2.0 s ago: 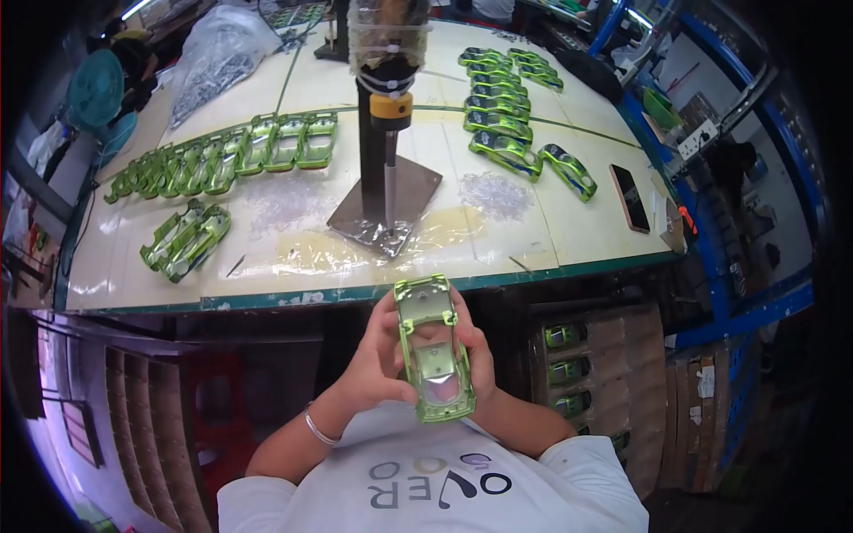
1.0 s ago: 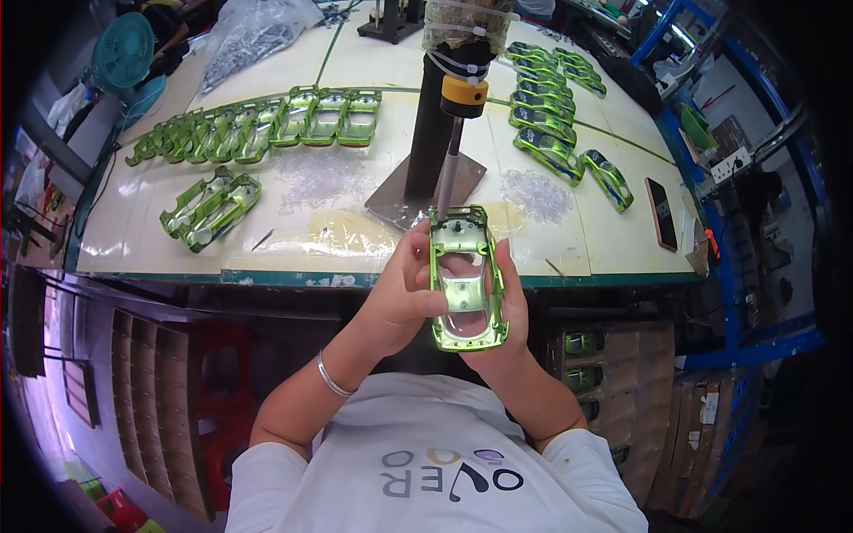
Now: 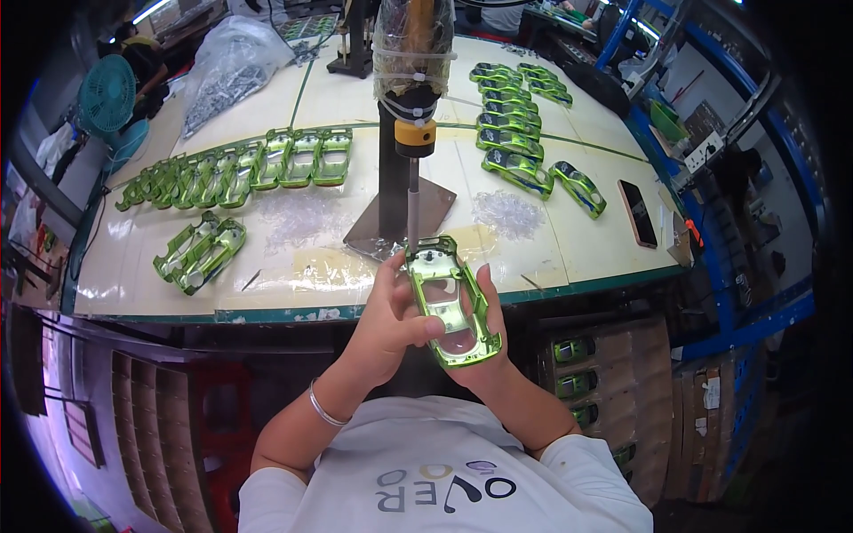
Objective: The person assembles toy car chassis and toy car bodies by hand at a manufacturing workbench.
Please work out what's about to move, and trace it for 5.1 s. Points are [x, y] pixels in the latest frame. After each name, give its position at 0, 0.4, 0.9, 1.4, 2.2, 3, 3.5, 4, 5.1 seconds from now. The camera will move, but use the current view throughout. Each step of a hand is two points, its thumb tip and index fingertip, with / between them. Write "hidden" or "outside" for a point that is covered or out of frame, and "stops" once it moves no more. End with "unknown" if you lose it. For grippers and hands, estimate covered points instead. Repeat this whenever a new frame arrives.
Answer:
green toy car body: [449, 301] [447, 301] [450, 290] [453, 288] [455, 286] [468, 325] [582, 212] [574, 197] [575, 150]
left hand: [442, 325]/[410, 256] [443, 325]/[404, 253] [443, 359]/[387, 260] [440, 375]/[385, 263] [446, 378]/[389, 262] [447, 380]/[418, 297] [393, 343]/[389, 313] [291, 278]/[292, 277] [264, 256]/[252, 238]
right hand: [489, 265]/[423, 262] [482, 265]/[430, 256] [468, 251]/[425, 273] [466, 250]/[419, 271] [471, 247]/[424, 272] [483, 290]/[438, 308] [573, 228]/[587, 197] [572, 215]/[573, 192] [573, 178]/[591, 158]

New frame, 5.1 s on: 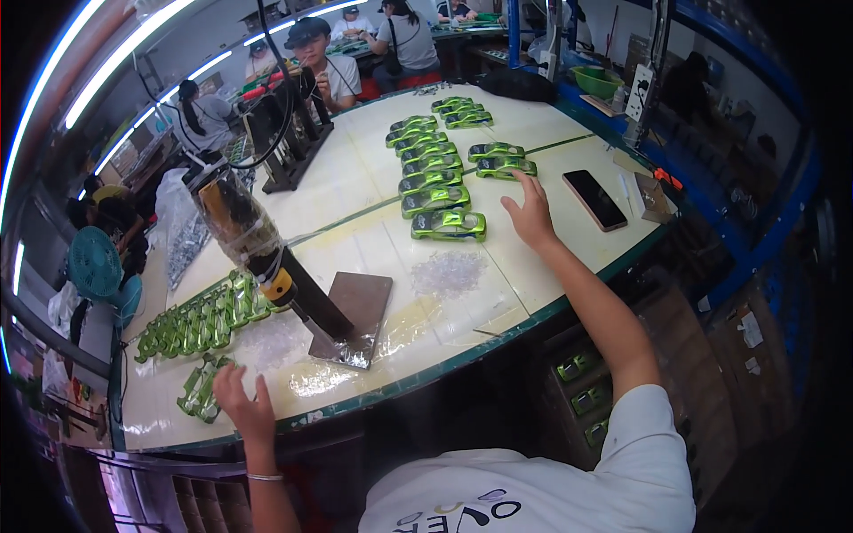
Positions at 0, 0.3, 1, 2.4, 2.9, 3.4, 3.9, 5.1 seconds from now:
green toy car body: [217, 390] [222, 385] [206, 377] [401, 445] [404, 445] [405, 446] [405, 446] [394, 419]
small clear plastic part: hidden hidden hidden hidden [258, 348] [249, 354] [259, 374] [383, 418]
left hand: [256, 381]/[241, 370] [235, 380]/[215, 365] [217, 389]/[213, 383] [259, 344]/[257, 335] [254, 350]/[256, 343] [243, 357]/[250, 354] [255, 378]/[262, 378] [388, 441]/[378, 419]
right hand: [505, 201]/[514, 171] [536, 501]/[526, 512] unknown

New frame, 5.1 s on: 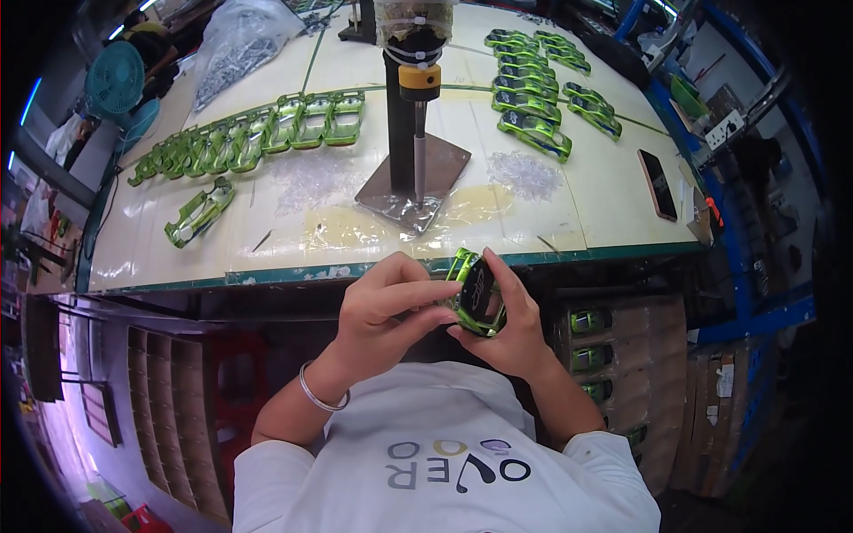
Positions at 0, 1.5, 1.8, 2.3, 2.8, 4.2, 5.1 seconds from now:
green toy car body: [476, 292] [464, 302] [468, 317] [452, 326] [441, 324] [439, 325] [475, 295]
small clear plastic part: hidden hidden hidden hidden [547, 178] [584, 187] [515, 251]
left hand: [450, 319]/[457, 286] [435, 314]/[446, 281] [447, 327]/[454, 317] [405, 296]/[432, 296] [404, 299]/[425, 299] [406, 302]/[427, 301] [458, 280]/[477, 274]
right hand: [457, 327]/[488, 249] [464, 334]/[471, 266] [478, 340]/[472, 284] [543, 200]/[549, 176] [549, 184]/[549, 180] [586, 198]/[583, 193] [532, 245]/[526, 236]

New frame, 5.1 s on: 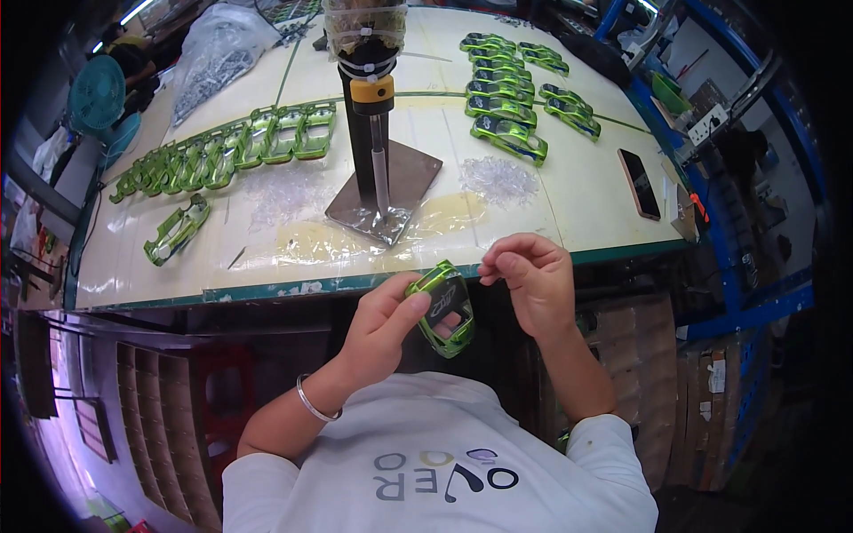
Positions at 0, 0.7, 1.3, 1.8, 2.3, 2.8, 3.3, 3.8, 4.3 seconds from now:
green toy car body: [444, 309] [446, 310] [449, 313] [444, 316] [445, 314] [449, 301] [442, 299] [428, 327] [424, 274]
small clear plastic part: [485, 263] [459, 272] [464, 278] hidden hidden hidden hidden hidden hidden
left hand: [424, 295]/[446, 288] [436, 303]/[448, 297] [441, 314]/[453, 302] [431, 305]/[447, 297] [420, 310]/[441, 301] [416, 302]/[447, 291] [421, 311]/[431, 280] [403, 351]/[405, 266] [408, 310]/[388, 223]
right hand: [502, 255]/[496, 247] [473, 280]/[471, 283] [475, 288]/[471, 286] [448, 325]/[462, 280] [432, 344]/[452, 280] [435, 337]/[460, 259] [430, 331]/[420, 298] [448, 317]/[428, 258] [450, 234]/[394, 225]

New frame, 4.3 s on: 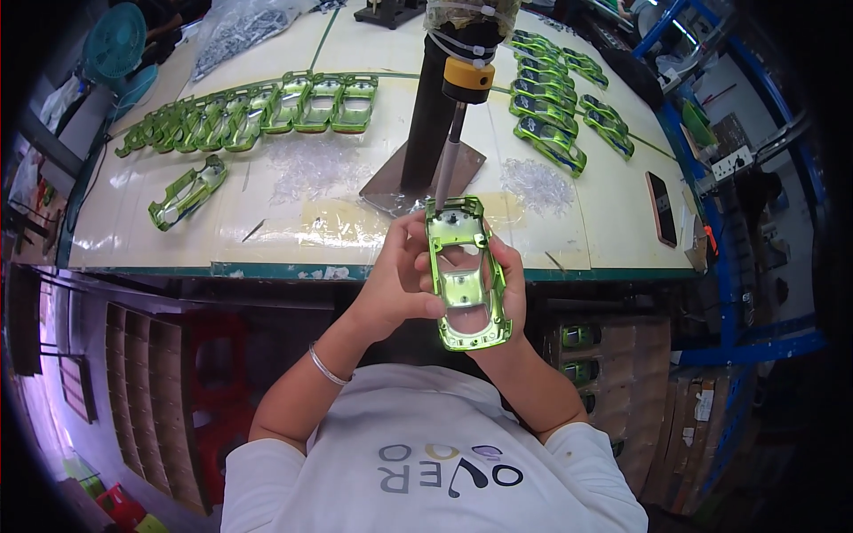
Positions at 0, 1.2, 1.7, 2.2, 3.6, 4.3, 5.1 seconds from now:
green toy car body: [467, 273] [482, 273] [465, 259] [471, 254] [599, 163] [532, 105] [556, 110]
green toy car body: [188, 193] [188, 193] [188, 193] [188, 193] [188, 193] [188, 193] [250, 259]
left hand: [451, 311]/[430, 213] [479, 300]/[441, 218] [470, 334]/[411, 228] [475, 347]/[413, 230] [350, 253]/[341, 231] [317, 236]/[312, 229] [270, 270]/[245, 229]
right hand: [498, 235]/[440, 217] [532, 238]/[459, 241] [502, 219]/[454, 241] [509, 215]/[465, 231] [589, 156]/[585, 135] [532, 122]/[523, 100] [433, 354]/[434, 297]

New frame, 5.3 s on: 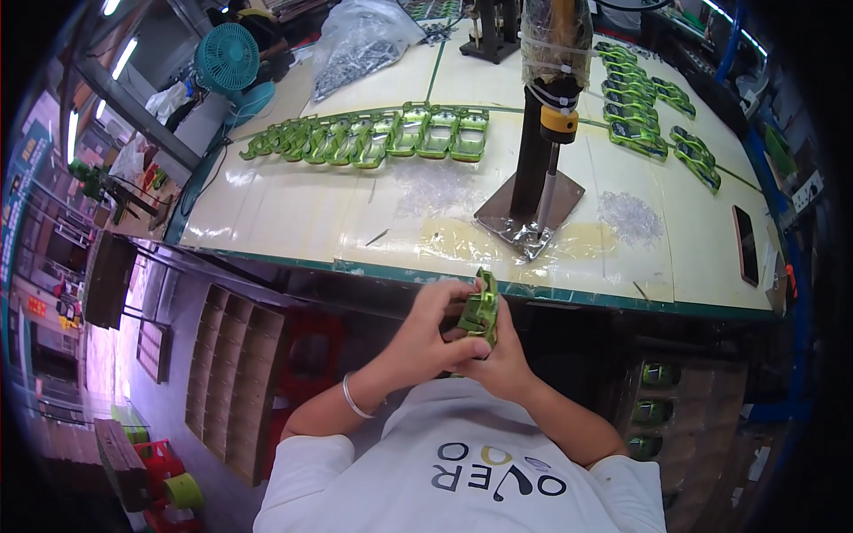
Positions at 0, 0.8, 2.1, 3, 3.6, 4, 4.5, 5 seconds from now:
green toy car body: [480, 313] [516, 345] [522, 355] [524, 363] [532, 328] [533, 330] [523, 326] [530, 336]
small clear plastic part: hidden hidden [382, 212] [393, 225] [518, 322] [516, 326] hidden hidden
left hand: [473, 331]/[460, 281] [399, 215]/[396, 212] [386, 230]/[385, 232] [393, 231]/[391, 228] [504, 341]/[514, 318] [500, 347]/[514, 323] [488, 328]/[492, 302] [484, 306]/[506, 306]
right hand: [449, 369]/[478, 287] [494, 377]/[510, 314] [503, 378]/[519, 322] [507, 384]/[525, 329] [512, 366]/[542, 298] [515, 364]/[542, 301] [508, 361]/[535, 302] [629, 250]/[635, 243]

